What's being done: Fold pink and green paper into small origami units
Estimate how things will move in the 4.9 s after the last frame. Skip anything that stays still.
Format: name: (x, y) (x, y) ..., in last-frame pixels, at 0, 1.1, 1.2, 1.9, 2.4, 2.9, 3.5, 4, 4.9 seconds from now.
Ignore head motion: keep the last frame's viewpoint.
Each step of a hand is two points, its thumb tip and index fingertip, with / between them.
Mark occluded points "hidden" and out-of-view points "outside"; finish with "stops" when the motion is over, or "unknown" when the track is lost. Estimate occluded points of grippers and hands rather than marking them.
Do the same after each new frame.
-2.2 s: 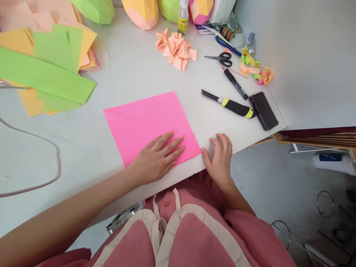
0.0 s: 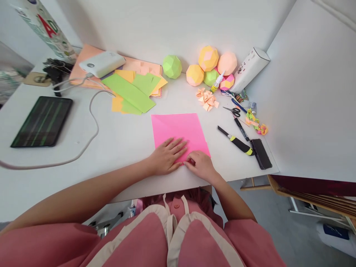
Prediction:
large pink paper sheet: (179, 136) (178, 137) (179, 138) (178, 138) (178, 138) (179, 139) (173, 133) (164, 138) (161, 142)
black and yellow utility knife: (235, 141) (235, 141) (235, 141) (235, 141) (235, 141) (235, 141) (235, 141) (235, 141) (228, 152)
left hand: (182, 163)/(188, 148) (158, 158)/(172, 145) (158, 157)/(170, 146) (152, 163)/(166, 140) (152, 163)/(166, 139) (152, 163)/(165, 140) (172, 167)/(170, 149) (188, 156)/(191, 141) (181, 150)/(185, 137)
right hand: (185, 162)/(187, 163) (177, 167)/(172, 168) (170, 168)/(164, 167) (172, 166)/(159, 166) (195, 166)/(184, 166) (222, 170)/(208, 166) (200, 151)/(197, 142) (198, 132)/(194, 127) (233, 159)/(229, 148)

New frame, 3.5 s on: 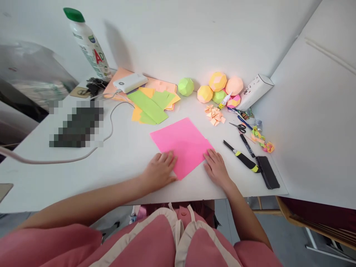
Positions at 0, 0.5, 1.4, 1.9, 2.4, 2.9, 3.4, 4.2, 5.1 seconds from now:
large pink paper sheet: (181, 145) (173, 148) (170, 152) stops
black and yellow utility knife: (241, 156) (241, 156) (233, 167) (216, 184) (218, 184) (218, 188) (217, 191) (215, 186) (212, 170)
left hand: (178, 177)/(177, 159) (194, 168)/(198, 153) (187, 161)/(192, 148) (189, 160)/(192, 149) (189, 161)/(192, 148) (189, 163)/(193, 154) (202, 157)/(197, 142) (202, 157)/(198, 142) (205, 159)/(199, 141)
right hand: (205, 164)/(202, 154) (205, 145)/(201, 140) (238, 174)/(234, 163) (225, 193)/(217, 181) (226, 193)/(218, 182) (225, 198)/(219, 186) (222, 201)/(216, 189) (221, 195)/(215, 184) (216, 177)/(212, 168)

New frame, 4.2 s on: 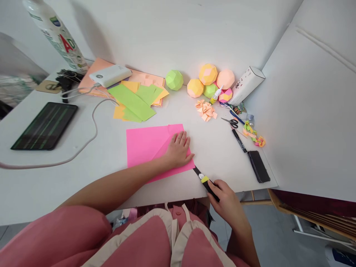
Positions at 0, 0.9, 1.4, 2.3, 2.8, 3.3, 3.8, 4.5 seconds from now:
large pink paper sheet: (157, 151) (158, 152) (158, 152) (158, 164) stops
black and yellow utility knife: (206, 183) (203, 167) (202, 163) (201, 172) (198, 164) (196, 154) (195, 152) (195, 144)
left hand: (193, 154)/(189, 138) (196, 156)/(189, 138) (196, 157)/(188, 138) (188, 155)/(184, 144) (189, 158)/(186, 138) (190, 158)/(185, 136) (190, 158)/(185, 136) (187, 151)/(184, 134)
right hand: (212, 192)/(206, 182) (207, 174)/(203, 166) (206, 171)/(202, 162) (204, 180)/(201, 170) (202, 173)/(198, 164) (199, 162)/(196, 154) (197, 157)/(194, 150) (198, 152)/(194, 144)

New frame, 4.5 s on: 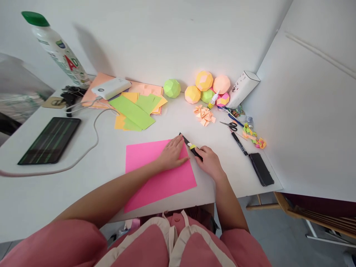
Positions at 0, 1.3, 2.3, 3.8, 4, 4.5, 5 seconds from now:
large pink paper sheet: (159, 171) (156, 168) (156, 168) (179, 149) (178, 149) (178, 146) (178, 144)
pink paper strip: hidden (115, 99) (142, 106) (142, 110) stops
black and yellow utility knife: (194, 150) (204, 149) (203, 149) (222, 147) (228, 151) stops
left hand: (187, 157)/(183, 140) (135, 118)/(134, 116) (144, 120)/(143, 120) (174, 176)/(177, 166) (170, 174)/(175, 166) (167, 172)/(170, 166) (165, 162)/(158, 168)
right hand: (198, 158)/(194, 150) (208, 155)/(205, 147) (209, 155)/(205, 147) (224, 152)/(225, 144) (204, 155)/(200, 148) (183, 167)/(181, 169) (196, 167)/(198, 170)

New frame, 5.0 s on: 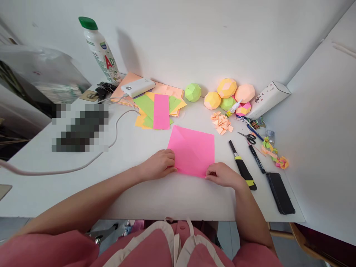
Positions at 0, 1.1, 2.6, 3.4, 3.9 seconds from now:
left hand: (178, 167)/(170, 172) (166, 159)/(168, 163) (181, 200)/(176, 173) stops
right hand: (207, 177)/(209, 181) (188, 170)/(177, 167) (186, 171)/(175, 168) stops

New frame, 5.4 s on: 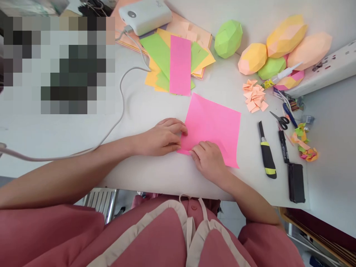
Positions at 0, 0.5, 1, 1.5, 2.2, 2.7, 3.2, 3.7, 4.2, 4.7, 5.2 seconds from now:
left hand: (181, 146)/(175, 151) (180, 147)/(176, 149) (177, 146)/(178, 149) (180, 145)/(178, 148) (178, 147)/(176, 146) (177, 145)/(176, 148) (171, 151)/(179, 154) (171, 150)/(176, 154) (173, 152)/(176, 156) stops
right hand: (191, 151)/(194, 155) (188, 148)/(193, 153) (186, 149)/(192, 153) (183, 149)/(192, 153) stops

